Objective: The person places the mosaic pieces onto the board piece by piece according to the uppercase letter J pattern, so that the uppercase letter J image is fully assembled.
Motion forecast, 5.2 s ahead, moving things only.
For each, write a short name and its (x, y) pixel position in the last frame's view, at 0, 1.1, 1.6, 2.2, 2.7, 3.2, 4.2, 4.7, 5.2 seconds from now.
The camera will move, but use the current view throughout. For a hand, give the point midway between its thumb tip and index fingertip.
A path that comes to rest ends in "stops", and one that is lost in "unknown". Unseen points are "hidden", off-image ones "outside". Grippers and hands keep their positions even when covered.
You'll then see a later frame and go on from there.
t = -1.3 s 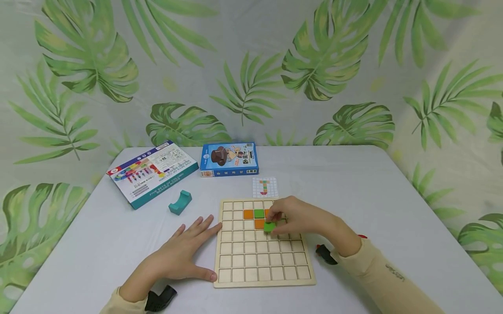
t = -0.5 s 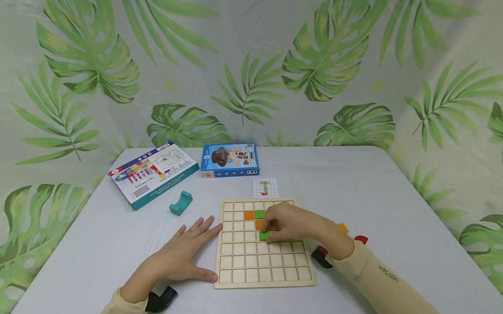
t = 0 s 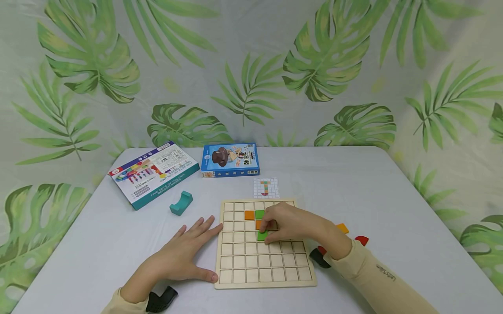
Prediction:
orange square tile: (342, 229) (342, 229) (342, 229) (342, 229) (342, 229) (341, 229) (334, 225) (325, 222) (314, 222)
right hand: (267, 238) (284, 229) (320, 220) (341, 230) (343, 231) (343, 230) (334, 226) (326, 223) (314, 224)

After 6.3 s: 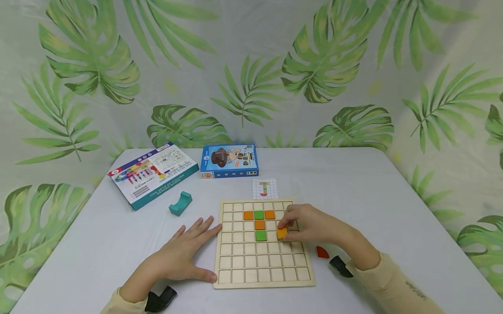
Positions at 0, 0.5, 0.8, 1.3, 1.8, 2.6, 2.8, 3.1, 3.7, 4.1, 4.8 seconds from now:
orange square tile: (281, 233) (269, 242) (266, 245) (264, 247) stops
right hand: (284, 235) (272, 244) (268, 246) (265, 249) (264, 250) (265, 250) (268, 248) (289, 242) (316, 250) (321, 253) (321, 253)

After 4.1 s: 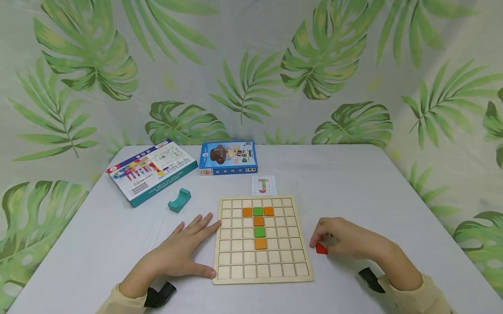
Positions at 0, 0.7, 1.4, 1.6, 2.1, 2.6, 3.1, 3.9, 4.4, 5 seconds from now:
red quarter-circle tile: (321, 249) (315, 251) (313, 251) (313, 252) (302, 248) (290, 247) (276, 249) (263, 257) stops
right hand: (320, 249) (320, 250) (314, 253) (314, 252) (303, 250) (292, 250) (278, 252) (264, 257) stops

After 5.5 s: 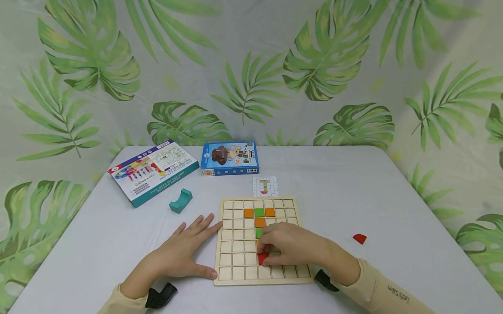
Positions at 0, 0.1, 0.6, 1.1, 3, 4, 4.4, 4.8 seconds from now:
red quarter-circle tile: (360, 238) (360, 238) (360, 238) (360, 238) (358, 237) (357, 231) (352, 229) (346, 229)
right hand: (265, 259) (265, 258) (265, 258) (265, 258) (355, 238) (358, 233) (353, 234) (349, 232)

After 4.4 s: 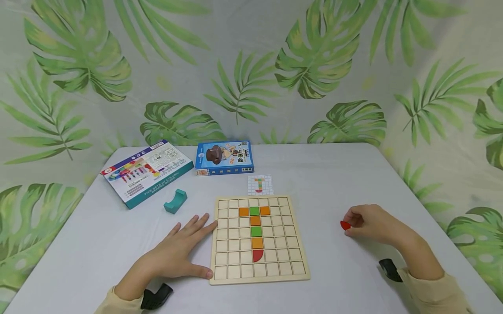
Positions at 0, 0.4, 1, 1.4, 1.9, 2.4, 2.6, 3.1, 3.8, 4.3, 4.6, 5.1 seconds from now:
red quarter-circle tile: (345, 225) (340, 225) (328, 223) (313, 221) (290, 223) (271, 230) (265, 234) (252, 240) (245, 253) stops
right hand: (347, 230) (343, 228) (330, 226) (317, 223) (294, 226) (276, 233) (269, 237) (256, 243) (248, 257) stops

